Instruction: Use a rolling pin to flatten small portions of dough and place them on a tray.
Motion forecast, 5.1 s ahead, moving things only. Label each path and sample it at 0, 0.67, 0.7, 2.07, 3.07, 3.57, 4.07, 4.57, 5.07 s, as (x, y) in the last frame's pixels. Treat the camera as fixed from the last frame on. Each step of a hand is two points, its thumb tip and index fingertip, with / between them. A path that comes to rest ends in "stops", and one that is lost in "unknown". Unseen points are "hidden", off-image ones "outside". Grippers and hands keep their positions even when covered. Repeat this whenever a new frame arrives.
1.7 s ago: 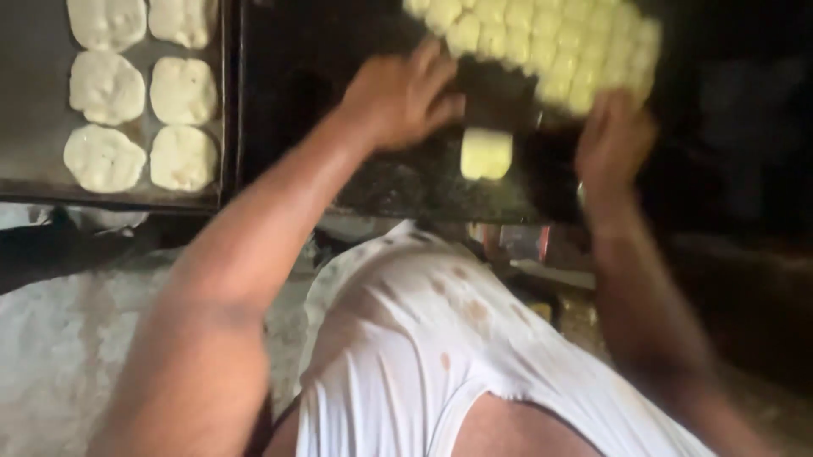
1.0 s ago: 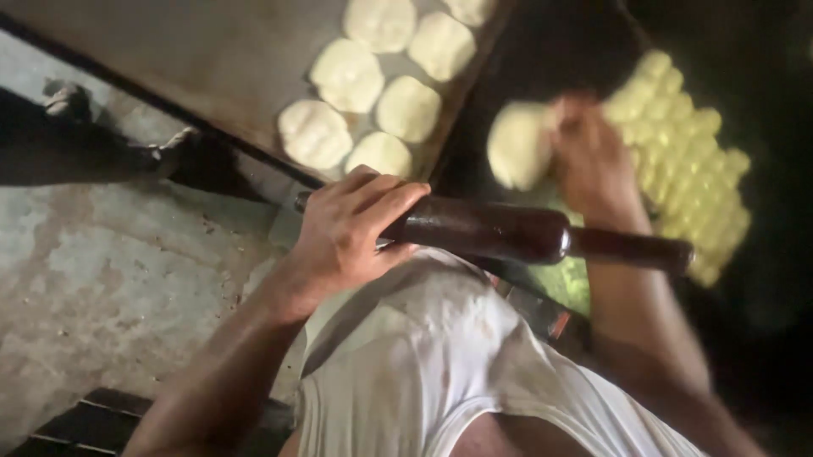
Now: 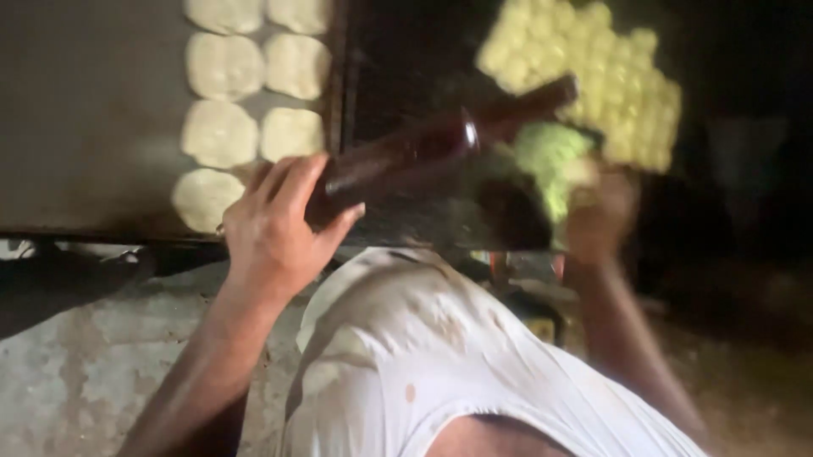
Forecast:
dark wooden rolling pin: (400, 159) (483, 142) (486, 141) (290, 185) (413, 114) (462, 158) (378, 267) (289, 285) (306, 232)
small pale dough portion: (578, 175) (485, 175) (485, 175) (485, 175) (485, 175) (485, 175) (485, 175) (485, 175) hidden
small pale dough portion: hidden hidden hidden hidden (493, 165) (477, 158) (511, 207) (54, 238) (40, 221)
left hand: (351, 206)/(321, 154) (456, 153)/(440, 113) (458, 143)/(441, 104) (253, 227)/(223, 182) (378, 160)/(360, 110) (424, 167)/(426, 111) (327, 292)/(322, 233) (267, 334)/(210, 293) (272, 299)/(222, 256)
right hand: (575, 184)/(578, 160) (581, 137)/(580, 134) (580, 130)/(580, 128) unknown

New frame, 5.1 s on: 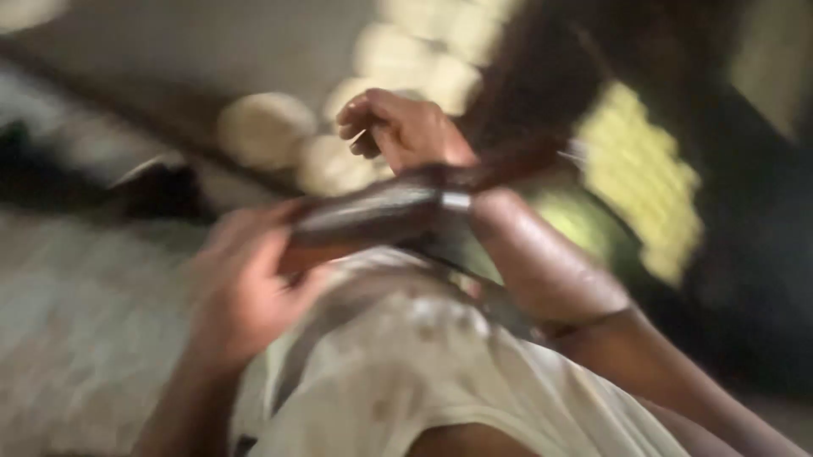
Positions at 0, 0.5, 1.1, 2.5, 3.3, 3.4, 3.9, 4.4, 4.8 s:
dark wooden rolling pin: (387, 213) (443, 188) (462, 209) (359, 223) (494, 187) (504, 185) (504, 192) (447, 268) (399, 233)
small pale dough portion: hidden (671, 242) (204, 47) stops
small pale dough portion: hidden hidden hidden hidden (559, 223) (564, 228) (564, 228) (512, 226) (272, 42)
left hand: (334, 263)/(309, 210) (393, 218)/(382, 163) (426, 209)/(437, 160) (301, 262)/(272, 202) (441, 216)/(444, 161) (447, 210)/(451, 155) (473, 193)/(484, 145) (396, 257)/(438, 218) (335, 268)/(313, 203)
right hand: (381, 134)/(357, 128) (629, 251)/(628, 234) (530, 258)/(531, 254) (305, 91)/(280, 87) (567, 237)/(581, 214) (554, 240)/(577, 206) (598, 214)/(597, 214) (522, 229)/(532, 225) (345, 51)/(344, 34)

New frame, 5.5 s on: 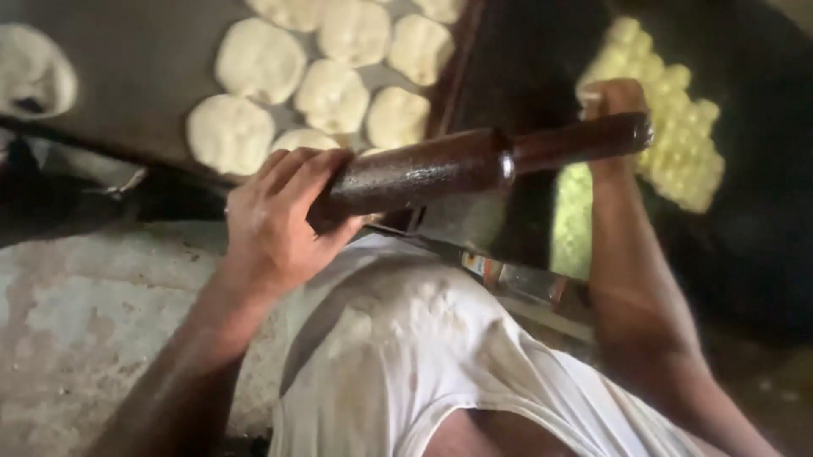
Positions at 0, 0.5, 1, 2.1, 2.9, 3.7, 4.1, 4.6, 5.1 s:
dark wooden rolling pin: (426, 174) (501, 149) (522, 168) (294, 183) (441, 136) (532, 116) (501, 193) (336, 209) (262, 192)
small pale dough portion: hidden (587, 206) outside stops
small pale dough portion: hidden hidden hidden hidden (642, 144) (533, 151) (540, 167) (410, 105) hidden
left hand: (364, 217)/(346, 158) (443, 192)/(437, 134) (484, 174)/(484, 130) (253, 225)/(220, 165) (386, 177)/(379, 113) (504, 113)/(490, 81) (463, 193)/(501, 157) (288, 249)/(261, 191) (220, 234)/(182, 186)
right hand: (607, 105)/(603, 94) (554, 238)/(585, 189) (614, 173)/(613, 168) unknown

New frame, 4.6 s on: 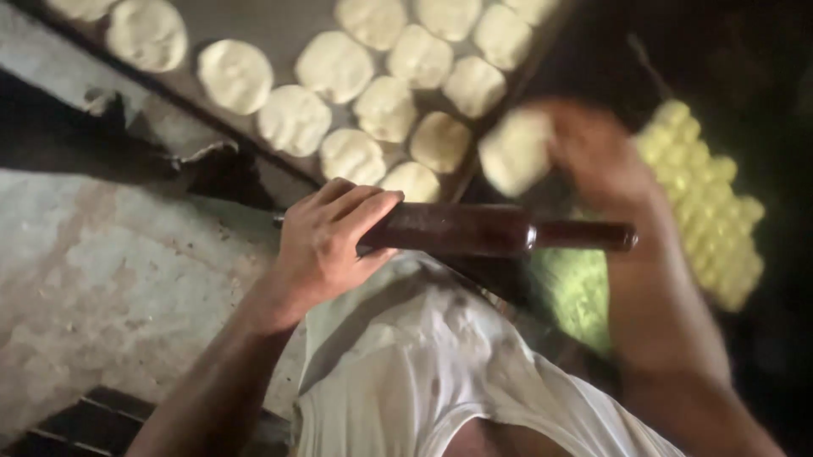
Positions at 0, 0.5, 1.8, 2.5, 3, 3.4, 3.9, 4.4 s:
dark wooden rolling pin: (451, 228) (387, 200) (561, 243) (481, 295) (360, 231) (418, 198) (552, 222) (576, 288)
small pale dough portion: (516, 151) hidden hidden hidden hidden hidden hidden outside
small pale dough portion: hidden hidden (562, 267) (575, 283) hidden hidden hidden hidden
left hand: (392, 254)/(397, 200) (337, 227)/(327, 179) (524, 244)/(538, 200) (416, 297)/(456, 254) (312, 267)/(306, 215) (354, 219)/(350, 163) (492, 251)/(502, 197) (536, 274)/(556, 226)

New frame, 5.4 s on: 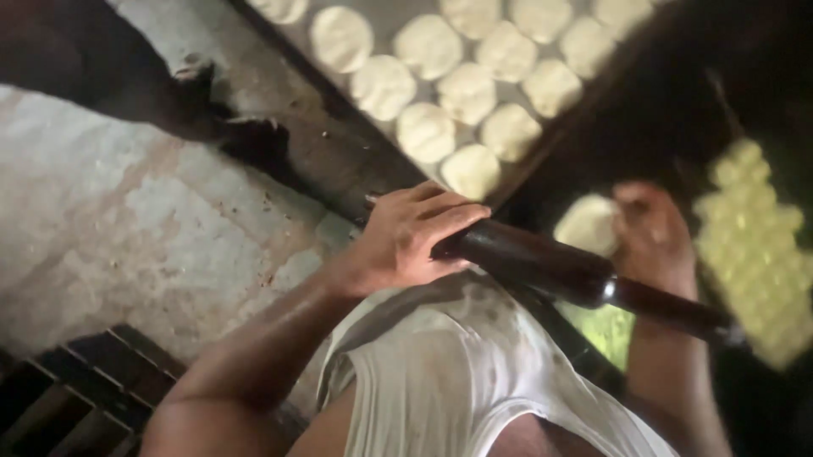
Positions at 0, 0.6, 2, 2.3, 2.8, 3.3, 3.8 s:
dark wooden rolling pin: (533, 260) (463, 218) (587, 242) (557, 271) (437, 203) (410, 177) (539, 169)
small pale dough portion: (588, 226) outside stops
small pale dough portion: hidden hidden (605, 256) (609, 263) (451, 54) outside outside
left hand: (470, 270)/(486, 215) (415, 233)/(411, 188) (585, 224)/(593, 181) (523, 245)/(559, 235) (375, 222)/(372, 162) (363, 197)/(355, 148) (476, 193)/(477, 139)
right hand: (642, 233)/(649, 214) (643, 127)/(646, 89) (685, 287)/(682, 285) (619, 266)/(633, 256) (492, 68)/(498, 56) (635, 122)/(636, 99) (781, 296)/outside

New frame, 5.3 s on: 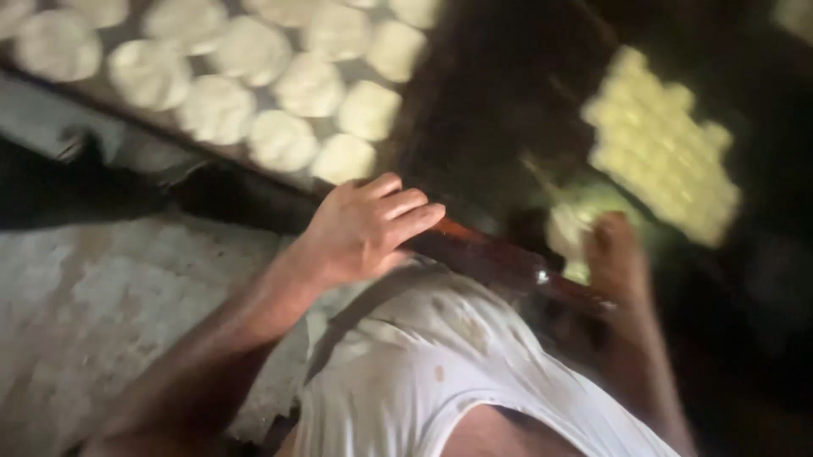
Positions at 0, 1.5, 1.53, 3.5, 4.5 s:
dark wooden rolling pin: (473, 251) (483, 136) (486, 139) (321, 171) (447, 129)
left hand: (409, 256)/(442, 209) (434, 178)/(427, 122) (437, 178)/(431, 122) (277, 209)/(253, 161) (405, 165)/(404, 110)
right hand: (582, 228)/(589, 220) (573, 252)/(599, 215) (573, 251)/(607, 213) unknown

